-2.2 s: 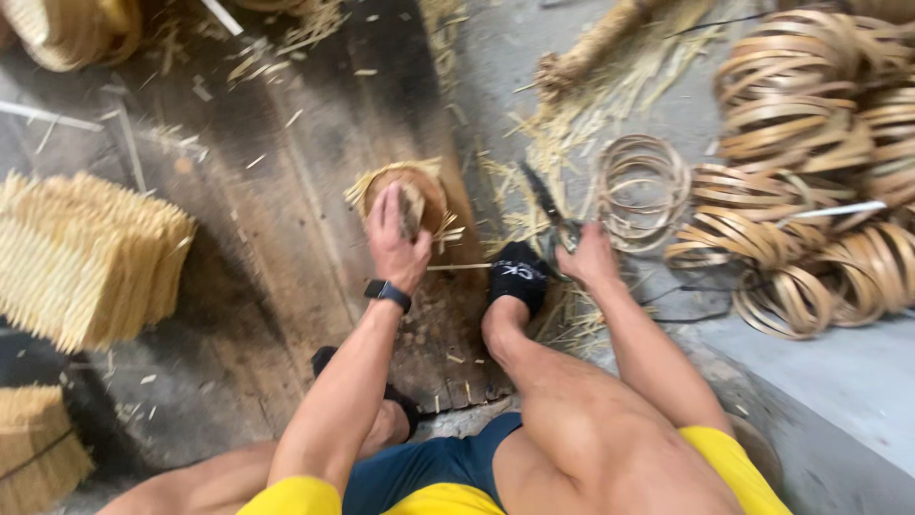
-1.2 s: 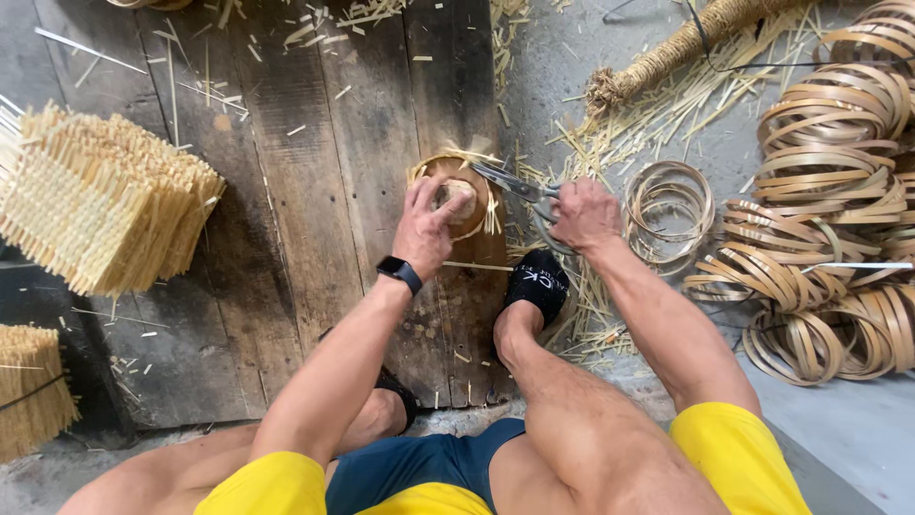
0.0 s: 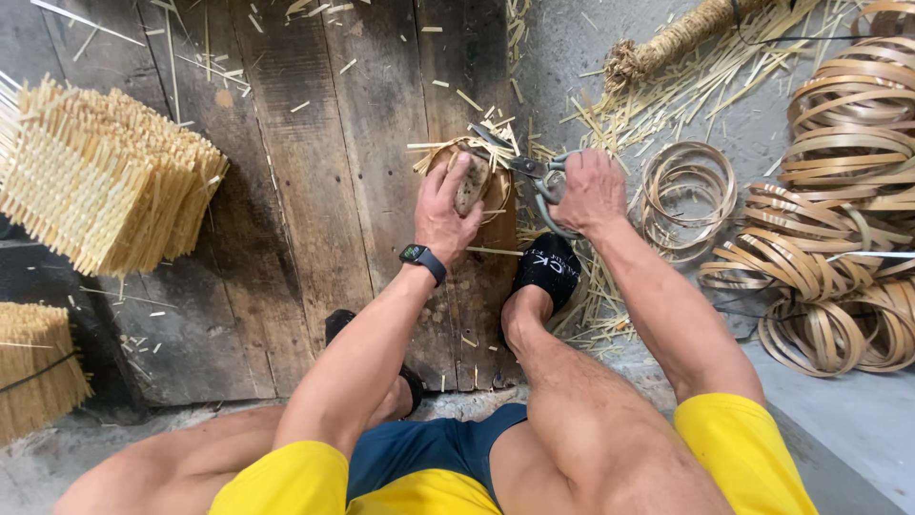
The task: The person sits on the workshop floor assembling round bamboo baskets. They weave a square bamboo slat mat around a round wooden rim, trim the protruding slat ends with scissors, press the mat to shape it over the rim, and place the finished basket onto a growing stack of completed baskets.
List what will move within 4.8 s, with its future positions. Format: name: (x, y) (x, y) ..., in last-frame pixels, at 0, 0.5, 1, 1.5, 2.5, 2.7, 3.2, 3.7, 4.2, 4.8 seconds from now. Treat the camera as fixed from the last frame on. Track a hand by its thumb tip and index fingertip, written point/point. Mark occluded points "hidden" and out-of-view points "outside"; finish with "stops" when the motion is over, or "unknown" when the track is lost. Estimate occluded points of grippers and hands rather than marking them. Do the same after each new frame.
large metal scissors: (538, 172) (537, 173) (541, 174) (539, 172) (563, 149) (590, 145) (603, 149) stops
round wooden mold with block handle: (467, 180) (465, 182) (460, 180) (454, 182) (461, 187) (468, 198) (468, 198) (469, 190) (466, 197) (460, 202)
round woven bamboo basket: (466, 177) (465, 181) (463, 178) (459, 177) (466, 187) (487, 177) (509, 215) (504, 211) (496, 230) (497, 235)
left hand: (474, 206)/(464, 154) (460, 212)/(471, 160) (474, 220)/(481, 176) (477, 214)/(467, 163) (460, 220)/(476, 170) (434, 146)/(423, 132) (463, 159)/(463, 152) (429, 168)/(440, 171) (429, 193)/(441, 193) (428, 201)/(426, 181)
right hand: (556, 191)/(578, 175) (565, 181)/(582, 184) (575, 181)/(583, 179) (566, 185)/(578, 174) (566, 182)/(596, 175) (571, 186)/(628, 154) (500, 182)/(504, 175) (503, 190)/(500, 199) (496, 197)/(498, 201) (506, 191)/(506, 196)

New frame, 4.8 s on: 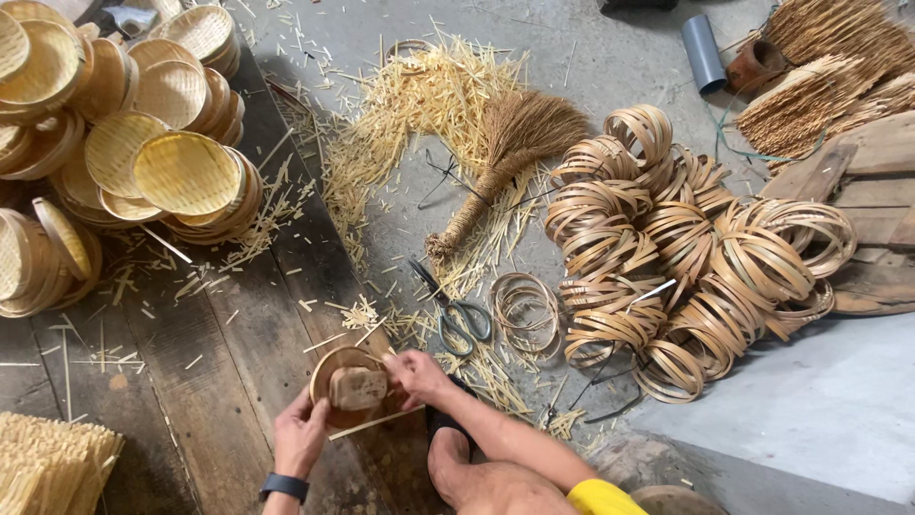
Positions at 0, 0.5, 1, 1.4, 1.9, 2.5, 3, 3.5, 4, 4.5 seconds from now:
round wooden mold with block handle: (353, 386) (364, 370) (382, 369) (382, 375) (357, 367) (347, 379) (336, 386) (335, 382) hidden hidden
round woven bamboo basket: (350, 386) (358, 367) (321, 375) (249, 286) outside (50, 353) stops
left hand: (326, 397)/(321, 381) (337, 361)/(339, 358) (273, 349)/(292, 362) (194, 286)/(202, 281) (339, 359)/(349, 368) (143, 429)/(98, 415) (113, 458)/(88, 447) (108, 414)/(95, 392) (372, 428)/(367, 397) (316, 393)/(301, 394)
right hand: (386, 361)/(393, 366) (357, 396)/(384, 368) (405, 364)/(400, 345) (401, 373)/(397, 373) (384, 346)/(364, 348) (372, 372)/(368, 375) (375, 376)/(371, 388) (388, 360)/(382, 368) (374, 362)/(375, 352) (369, 358)/(368, 346)

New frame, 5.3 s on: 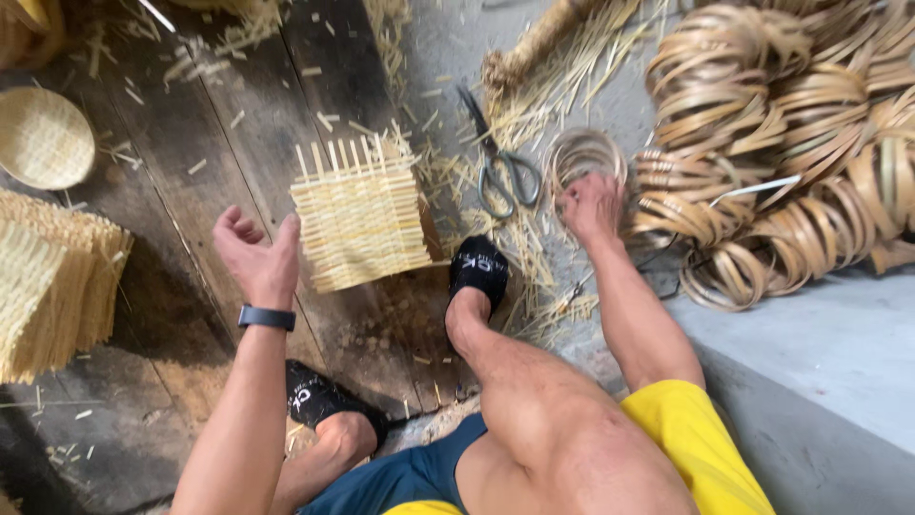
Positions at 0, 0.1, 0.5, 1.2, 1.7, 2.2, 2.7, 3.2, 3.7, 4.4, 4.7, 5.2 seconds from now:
thin bamboo rim ring: (585, 169) (589, 169) (424, 212) (389, 309) (337, 275) (327, 255) (335, 213) (368, 210) stops
left hand: (295, 218)/(238, 206) (297, 213)/(252, 191) (362, 163)/(384, 167) (241, 166)/(297, 258) (223, 168)/(279, 215) (245, 181)/(257, 220) (257, 191)/(270, 192) (320, 212)/(317, 197) (318, 220)/(312, 210) (320, 224)/(312, 217) (316, 215)/(312, 212) (316, 211)/(307, 206)
right hand: (564, 198)/(569, 194) (570, 186)/(571, 183) (491, 182)/(489, 142) (313, 262)/(296, 254) (281, 222)/(287, 192) (344, 161)/(377, 206) (388, 196)/(388, 184) (407, 197)/(410, 187) (405, 200)/(406, 194) (405, 196)/(405, 191) (405, 194)/(405, 187) (398, 192)/(400, 186)

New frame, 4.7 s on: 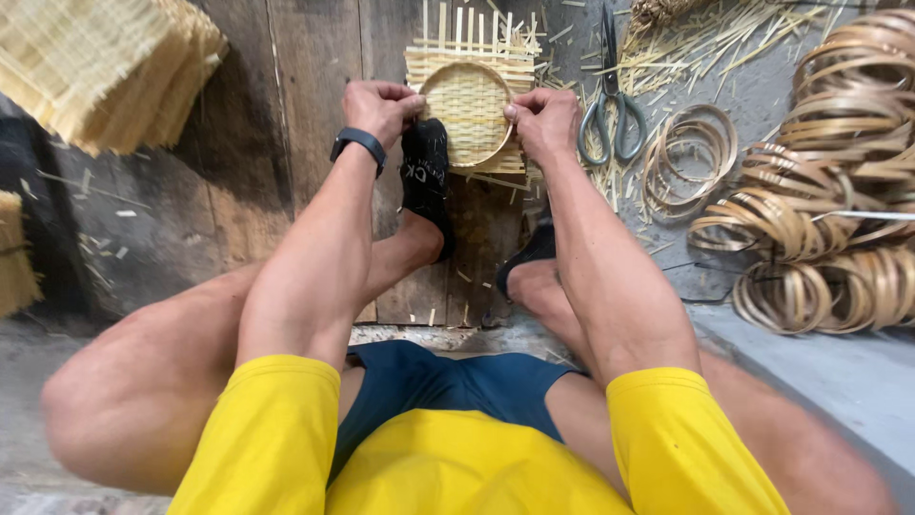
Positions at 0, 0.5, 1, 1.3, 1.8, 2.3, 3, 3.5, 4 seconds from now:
large metal scissors: (610, 94) (610, 94) (610, 94) (610, 94) (610, 94) (610, 94) (689, 94) (655, 152) (618, 142)
round wooden mold with block handle: hidden hidden hidden hidden hidden (498, 111) (470, 136) (479, 125) (498, 131)
woven bamboo mat / basket: (469, 109) (466, 102) (478, 99) (480, 102) (483, 100) (530, 126) (504, 127) (517, 116) (532, 119)
thin bamboo rim ring: (466, 114) (465, 113) (473, 121) (471, 121) (473, 121) (472, 126) (471, 133) (484, 124) (499, 128)
left hand: (418, 97)/(414, 93) (419, 92)/(411, 85) (487, 57)/(481, 61) (488, 55)/(478, 64) (481, 40)/(476, 58) (477, 163)/(491, 159) (481, 146)/(492, 124) (483, 146)/(468, 90) (485, 149)/(497, 98)
right hand: (510, 109)/(514, 101) (506, 103)/(510, 98) (467, 158)/(463, 184) (497, 134)/(491, 152) (508, 84)/(510, 96) (699, 120)/(697, 115) (596, 160)/(622, 136) (569, 188)/(597, 168) (576, 178)/(593, 157)

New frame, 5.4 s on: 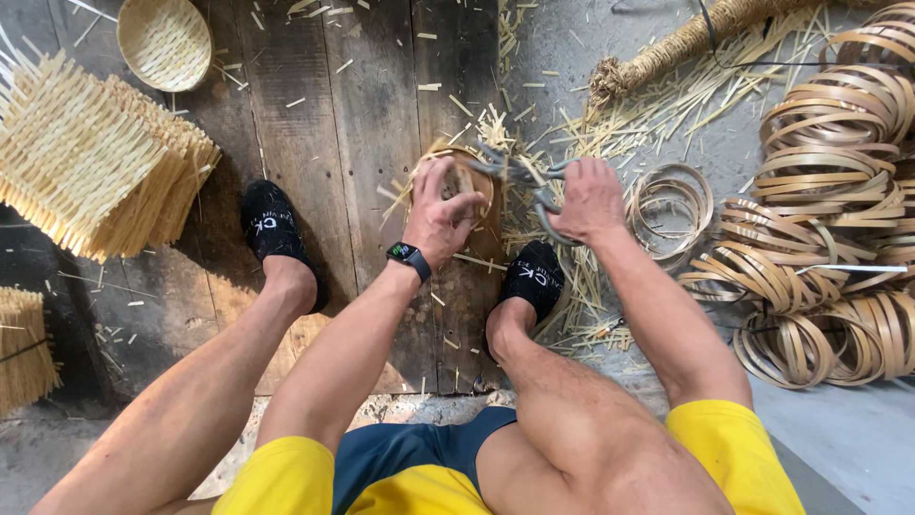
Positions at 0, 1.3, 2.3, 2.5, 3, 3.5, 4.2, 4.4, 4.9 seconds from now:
large metal scissors: (532, 177) (512, 173) (524, 180) (534, 184) (554, 174) (583, 146) stops
round wooden mold with block handle: (457, 186) (453, 190) (451, 190) (458, 193) (461, 202) (468, 209) (468, 209) (468, 209) (467, 178)
woven bamboo mat / basket: (457, 183) (451, 187) (452, 188) (457, 192) (460, 201) (466, 210) (470, 212) (470, 208) (468, 183)
thin bamboo rim ring: (457, 183) (451, 187) (452, 188) (457, 192) (460, 201) (466, 205) (469, 204) (469, 201) (468, 183)
left hand: (468, 217)/(480, 196) (438, 211)/(468, 185) (463, 225)/(476, 192) (456, 228)/(478, 201) (465, 235)/(480, 214) (461, 164)/(454, 153) (470, 166)/(464, 165) (464, 166)/(459, 165) (436, 168)/(445, 173)
right hand: (544, 200)/(572, 185) (538, 192)/(560, 179) (549, 193)/(563, 184) (557, 197)/(575, 187) (565, 187)/(589, 187) (495, 198)/(501, 186) (493, 176)/(494, 178) (497, 180)/(495, 177) (500, 182)/(501, 185)

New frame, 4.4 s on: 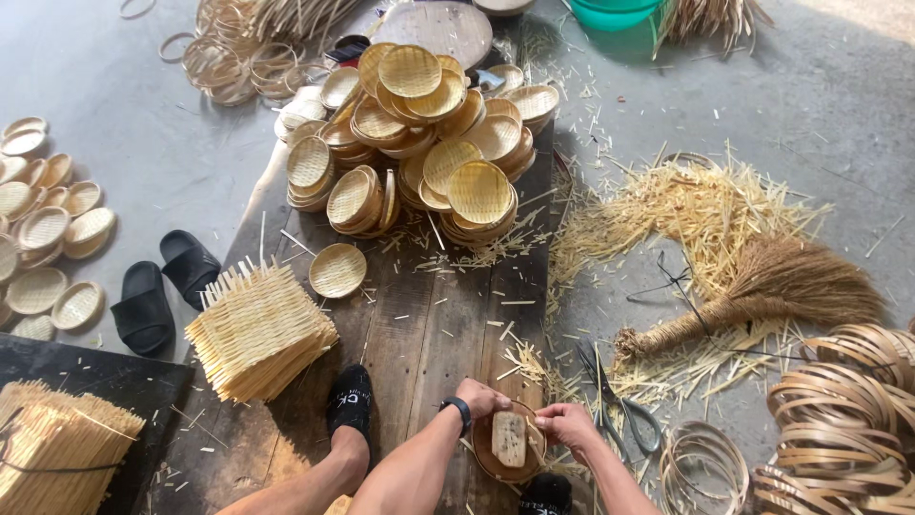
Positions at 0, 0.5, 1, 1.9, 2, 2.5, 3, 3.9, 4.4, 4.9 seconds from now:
round wooden mold with block handle: (509, 441) (511, 412) (506, 420) (517, 425) (525, 430) (525, 438) (499, 415) (487, 405) (484, 427) hidden
woven bamboo mat / basket: (509, 442) (510, 418) (506, 422) (505, 405) (490, 410) (362, 198) hidden hidden hidden hidden
thin bamboo rim ring: (509, 435) (510, 418) (506, 422) (505, 405) (490, 410) (362, 198) hidden hidden hidden hidden
square woven bamboo mat: (253, 323) (253, 323) (253, 323) (253, 323) (253, 323) (253, 323) (253, 323) (251, 315) (460, 353) (486, 415)
left hand: (509, 402)/(505, 401) (486, 400)/(492, 405) (487, 430)/(493, 426) (491, 374)/(500, 398) (475, 364)/(475, 390) (333, 221)/(358, 226) (492, 396)/(494, 399) (273, 340)/(271, 341) (443, 411)/(463, 394) (457, 414)/(447, 404)
right hand: (536, 421)/(534, 418) (538, 423)/(538, 426) (532, 426)/(538, 434) (518, 435)/(522, 436) (532, 438)/(528, 431) (536, 450)/(528, 445) (538, 412)/(515, 414) (518, 420)/(511, 423) (542, 424)/(530, 407) (521, 428)/(526, 418)

